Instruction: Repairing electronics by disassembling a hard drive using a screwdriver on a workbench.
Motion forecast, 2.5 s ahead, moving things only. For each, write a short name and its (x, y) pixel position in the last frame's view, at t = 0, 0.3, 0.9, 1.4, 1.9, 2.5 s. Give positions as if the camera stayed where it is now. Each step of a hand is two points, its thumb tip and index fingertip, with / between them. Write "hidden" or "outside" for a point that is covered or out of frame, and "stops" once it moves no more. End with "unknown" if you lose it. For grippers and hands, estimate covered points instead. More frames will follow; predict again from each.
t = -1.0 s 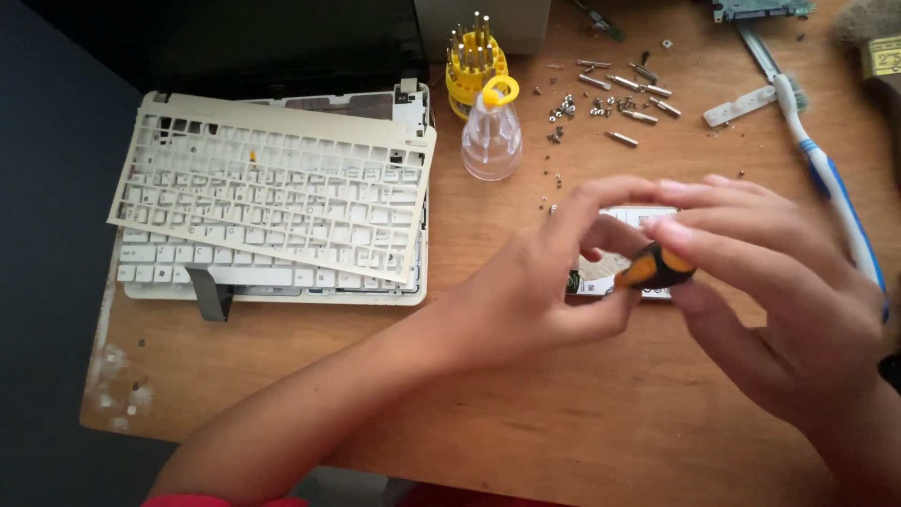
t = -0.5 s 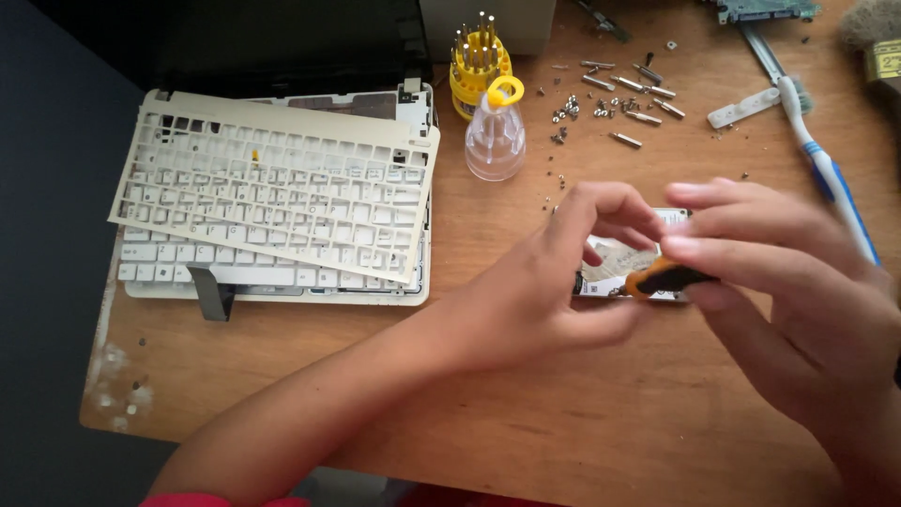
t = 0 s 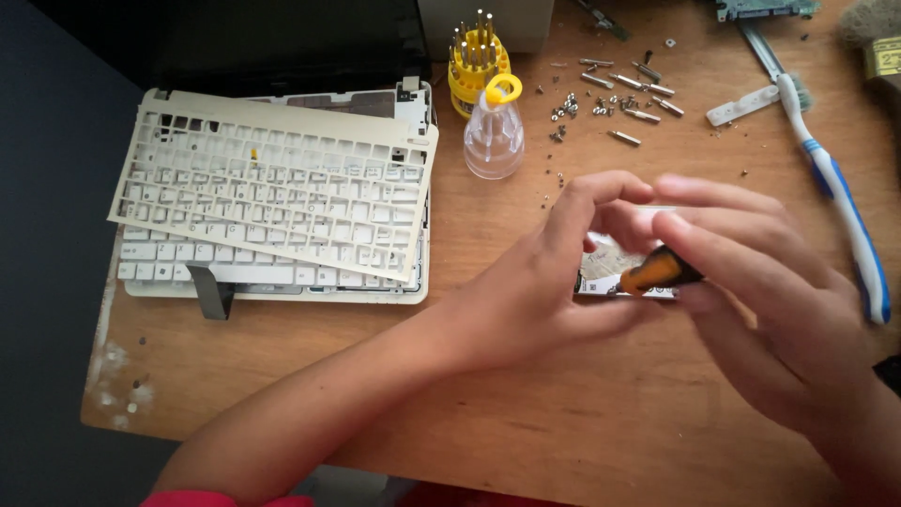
black and orange screwdriver: (657, 270) (656, 278) (634, 288) (660, 272) stops
left hand: (655, 307)/(648, 196) (649, 302)/(644, 219) (652, 311)/(670, 264) (646, 299)/(661, 220) (633, 300)/(653, 189) (586, 302)/(633, 209)
right hand: (690, 282)/(666, 226) (659, 293)/(662, 243) (647, 310)/(629, 272) (702, 288)/(678, 233) (706, 299)/(666, 246) (629, 297)/(671, 228)

